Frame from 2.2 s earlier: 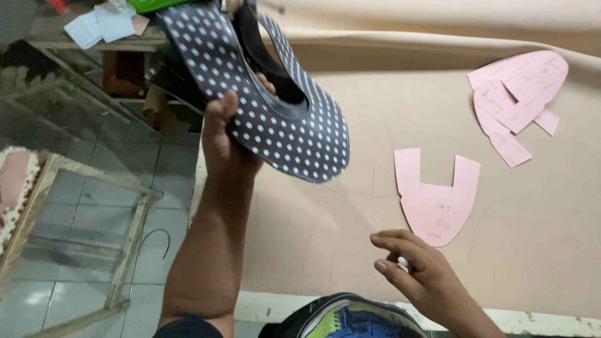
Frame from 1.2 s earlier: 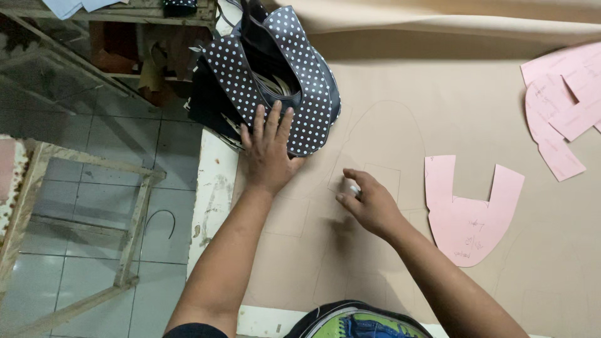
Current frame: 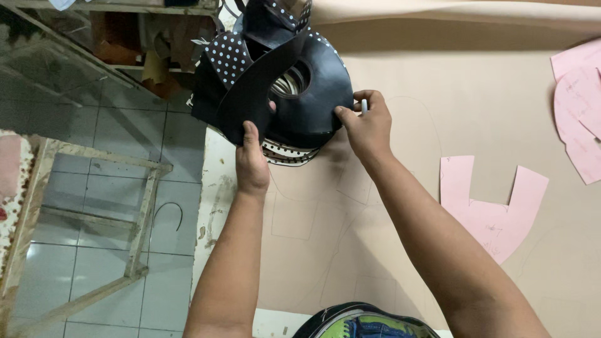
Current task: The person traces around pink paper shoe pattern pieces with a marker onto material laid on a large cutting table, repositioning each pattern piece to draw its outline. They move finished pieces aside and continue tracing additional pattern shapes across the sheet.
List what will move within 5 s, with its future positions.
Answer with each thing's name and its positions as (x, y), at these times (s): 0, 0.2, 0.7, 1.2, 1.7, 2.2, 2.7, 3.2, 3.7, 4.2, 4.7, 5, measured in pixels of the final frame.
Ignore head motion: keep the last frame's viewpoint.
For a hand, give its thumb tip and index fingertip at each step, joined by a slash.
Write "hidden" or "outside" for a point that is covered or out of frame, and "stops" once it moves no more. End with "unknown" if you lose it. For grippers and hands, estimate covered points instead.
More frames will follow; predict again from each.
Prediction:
polka-dot shoe upper: (249, 89) (238, 92) (161, 147) (137, 141) (285, 65) (265, 96) stops
dark navy shoe upper: (317, 99) (310, 97) (310, 90) (326, 95) (344, 100) stops
pink U-shaped paper pattern: (488, 222) (488, 222) (493, 221) (498, 221) (503, 221) (464, 218) (463, 211) (509, 207) (478, 169) (461, 167) (464, 172) (468, 173)
white marker pen: (364, 107) (357, 107) (357, 86) (411, 137) (465, 189) (524, 233) (525, 205) (574, 191) (572, 152) (543, 146) (548, 145) (554, 149)
left hand: (243, 122)/(267, 104) (234, 130)/(255, 104) (184, 187)/(203, 145) (196, 172)/(218, 186) (324, 137)/(307, 89) (354, 248)/(343, 208) (353, 278)/(345, 246) (350, 279)/(343, 246) (365, 261)/(355, 242) (447, 195)/(432, 153) (450, 202)/(436, 156) (448, 199)/(437, 155)
right hand: (336, 105)/(353, 95) (330, 109)/(346, 101) (336, 91)/(348, 89) (335, 80)/(327, 66) (450, 184)/(458, 170) (488, 229)/(534, 230) (499, 196)/(546, 199) (543, 185)/(583, 184) (547, 145)/(552, 148) (519, 149)/(542, 129) (525, 154)/(552, 123) (531, 154)/(557, 126)

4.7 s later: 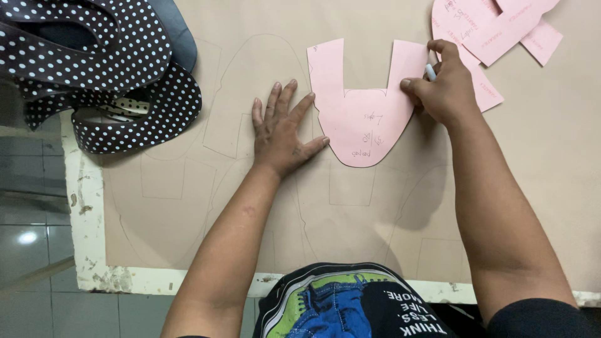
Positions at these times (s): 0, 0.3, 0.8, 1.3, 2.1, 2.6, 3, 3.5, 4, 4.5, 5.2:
white marker pen: (430, 72) (434, 76) (435, 74) (437, 72) (441, 77) stops
right hand: (406, 85)/(435, 46) (411, 83)/(437, 49) (408, 84)/(439, 50) (409, 85)/(435, 56) (414, 95)/(432, 51) (413, 95)/(431, 57) (413, 94)/(431, 56) (415, 94)/(432, 55) (414, 96)/(432, 56) (414, 96)/(433, 57) (416, 86)/(432, 58)

